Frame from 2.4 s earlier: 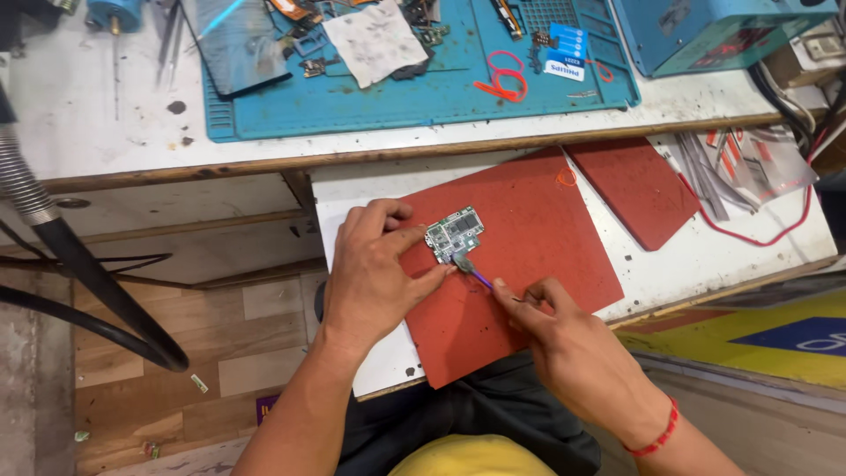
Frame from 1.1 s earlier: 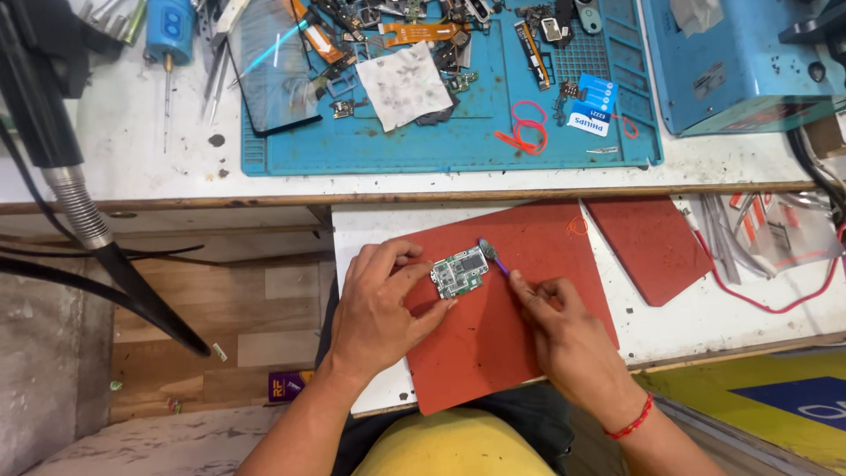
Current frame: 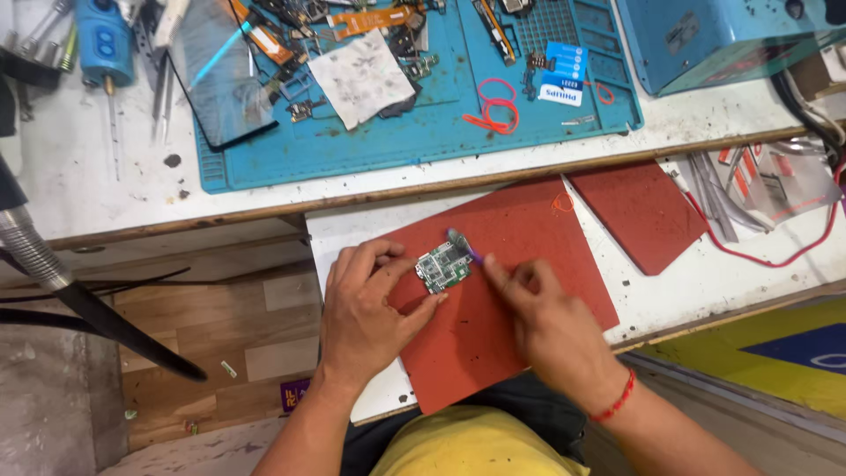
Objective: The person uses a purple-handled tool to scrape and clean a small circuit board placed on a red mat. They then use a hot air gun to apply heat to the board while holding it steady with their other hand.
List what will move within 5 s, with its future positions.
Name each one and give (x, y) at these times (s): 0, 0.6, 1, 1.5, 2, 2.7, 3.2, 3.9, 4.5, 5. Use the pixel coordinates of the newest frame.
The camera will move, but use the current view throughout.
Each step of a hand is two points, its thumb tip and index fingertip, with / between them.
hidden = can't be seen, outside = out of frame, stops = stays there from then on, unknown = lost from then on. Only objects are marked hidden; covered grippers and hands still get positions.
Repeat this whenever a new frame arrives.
purple and teal toothbrush: (481, 260) (473, 286) (465, 286) (467, 299) (470, 276) (467, 277) (459, 298) (556, 241) (555, 230) (528, 220)
black hot air gun: (4, 178) (4, 178) (4, 178) (4, 178) (4, 178) (4, 178) (4, 178) (4, 178) outside (421, 348)
left hand: (438, 303)/(414, 266) (439, 300)/(417, 259) (444, 298)/(420, 260) (442, 302)/(418, 264) (440, 296)/(418, 260) (441, 300)/(415, 263) (438, 299)/(414, 264) (447, 298)/(418, 260) outside (376, 387)/(412, 336)
right hand: (520, 306)/(490, 258) (520, 329)/(481, 280) (516, 330)/(469, 280) (517, 340)/(471, 294) (526, 323)/(476, 279) (518, 321)/(473, 272) (513, 339)/(468, 299) (566, 266)/(559, 236) (562, 250)/(573, 227) (479, 325)/(469, 280)

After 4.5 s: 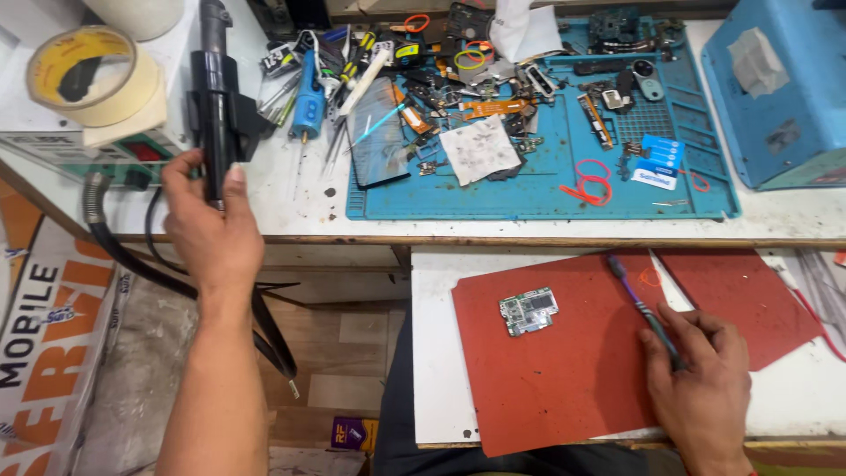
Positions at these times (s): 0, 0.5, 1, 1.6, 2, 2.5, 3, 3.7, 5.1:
purple and teal toothbrush: (645, 311) (674, 311) stops
black hot air gun: (215, 116) (494, 373) (442, 379) (433, 328) (439, 346) (442, 356) (454, 366) (452, 367) (442, 338)
left hand: (237, 166)/(198, 151) (447, 398)/(488, 362) (470, 370)/(473, 346) (449, 310)/(461, 308) (446, 326)/(451, 318) (452, 342)/(456, 336) (462, 340)/(464, 329) (464, 344)/(462, 327) (462, 332)/(453, 316)
right hand: (651, 333)/(667, 312) (551, 377)/(549, 327) (503, 397)/(515, 343) (560, 335)/(539, 290) (561, 328)/(538, 289) (560, 328)/(550, 285) (561, 325)/(546, 291) (557, 321)/(541, 288) (563, 310)/(547, 280)

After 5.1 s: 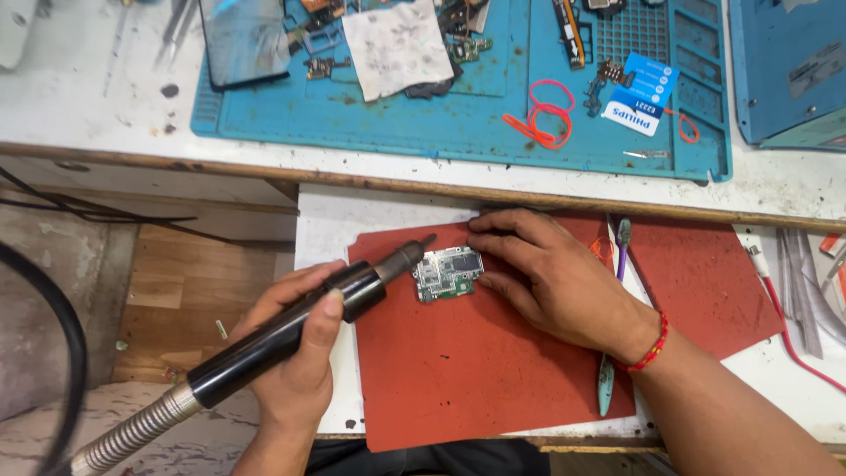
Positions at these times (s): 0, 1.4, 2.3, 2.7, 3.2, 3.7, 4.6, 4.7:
black hot air gun: (307, 324) (331, 343) (331, 350) (318, 362) (305, 352) (297, 337) (302, 337) (330, 360)
left hand: (344, 312)/(340, 286) (353, 319)/(352, 295) (353, 329)/(352, 301) (344, 337)/(343, 310) (347, 339)/(343, 307) (343, 328)/(337, 301) (348, 329)/(338, 297) (360, 342)/(349, 306)

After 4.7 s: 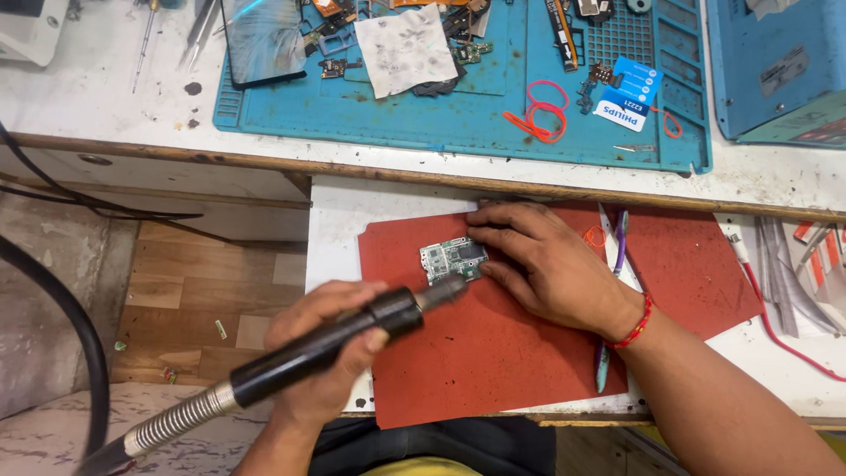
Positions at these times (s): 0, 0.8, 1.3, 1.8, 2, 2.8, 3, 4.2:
small green circuit board: (453, 259) (443, 274) (440, 271) (442, 270) (447, 270) (442, 258) stops
black hot air gun: (344, 337) (321, 320) (338, 336) (341, 341) (315, 332) (315, 324) stops
left hand: (371, 320)/(360, 287) (363, 315)/(348, 287) (368, 321)/(356, 292) (367, 322)/(352, 292) (339, 305)/(337, 288) (350, 305)/(348, 288) (357, 300)/(352, 287) (347, 294)/(341, 271)
right hand: (485, 271)/(471, 232) (480, 279)/(465, 240) (478, 281)/(463, 242) (481, 284)/(471, 245) (478, 305)/(501, 276) (472, 293)/(441, 209) (477, 287)/(449, 202) (484, 288)/(450, 211)

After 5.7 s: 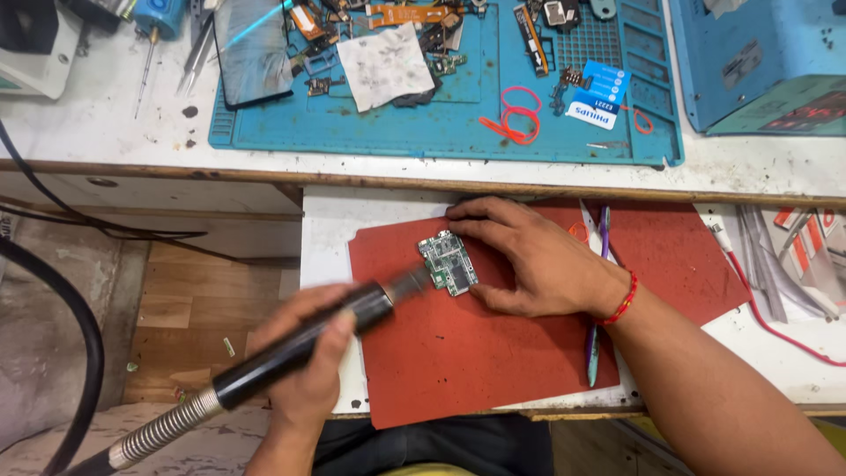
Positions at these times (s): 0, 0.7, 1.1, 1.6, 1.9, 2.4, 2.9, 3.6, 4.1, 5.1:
small green circuit board: (448, 262) (445, 264) (446, 265) (441, 267) (440, 267) (437, 267) (437, 269) (436, 269) (440, 263) (437, 240)
black hot air gun: (317, 337) (315, 329) (321, 343) (308, 343) (306, 324) (326, 339) (330, 347) (323, 348) (324, 348) (293, 321)
left hand: (354, 325)/(351, 297) (350, 313)/(342, 285) (350, 319)/(344, 291) (348, 331)/(341, 301) (353, 314)/(341, 284) (358, 324)/(350, 294) (356, 326)/(345, 297) (350, 327)/(342, 297) (356, 327)/(346, 296) (333, 301)/(326, 279)
right hand: (478, 292)/(451, 224) (476, 293)/(447, 224) (477, 294)/(445, 226) (474, 297)/(444, 228) (474, 295)/(442, 228) (470, 298)/(441, 229) (469, 297)/(438, 231) (468, 298)/(439, 232) (474, 292)/(440, 224) (466, 259)/(451, 224)

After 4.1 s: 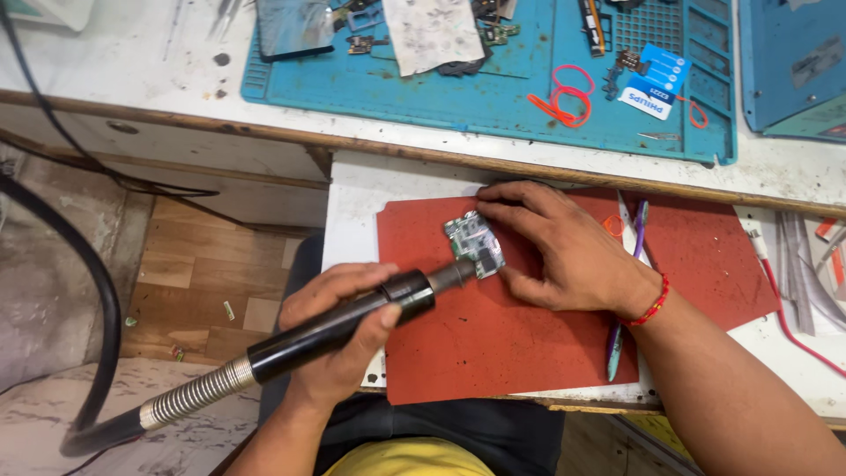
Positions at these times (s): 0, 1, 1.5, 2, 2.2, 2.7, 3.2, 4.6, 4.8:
small green circuit board: (475, 245) (474, 220) (464, 239) (457, 243) (460, 244) (464, 238) (470, 243) (477, 237) (477, 243)
black hot air gun: (354, 319) (323, 288) (337, 291) (349, 309) (350, 306) (361, 315) (345, 310) (333, 290) (336, 290)
left hand: (390, 300)/(379, 268) (365, 271)/(358, 248) (381, 280)/(369, 253) (384, 288)/(374, 262) (388, 291)/(378, 262) (395, 299)/(383, 267) (381, 290)/(371, 264) (376, 288)/(366, 268) (386, 288)/(372, 259)
right hand: (506, 277)/(480, 204) (502, 243)/(490, 205) (493, 242)/(481, 201) (496, 254)/(479, 215) (496, 254)/(480, 213) (501, 257)/(489, 216) (509, 265)/(484, 207) stops

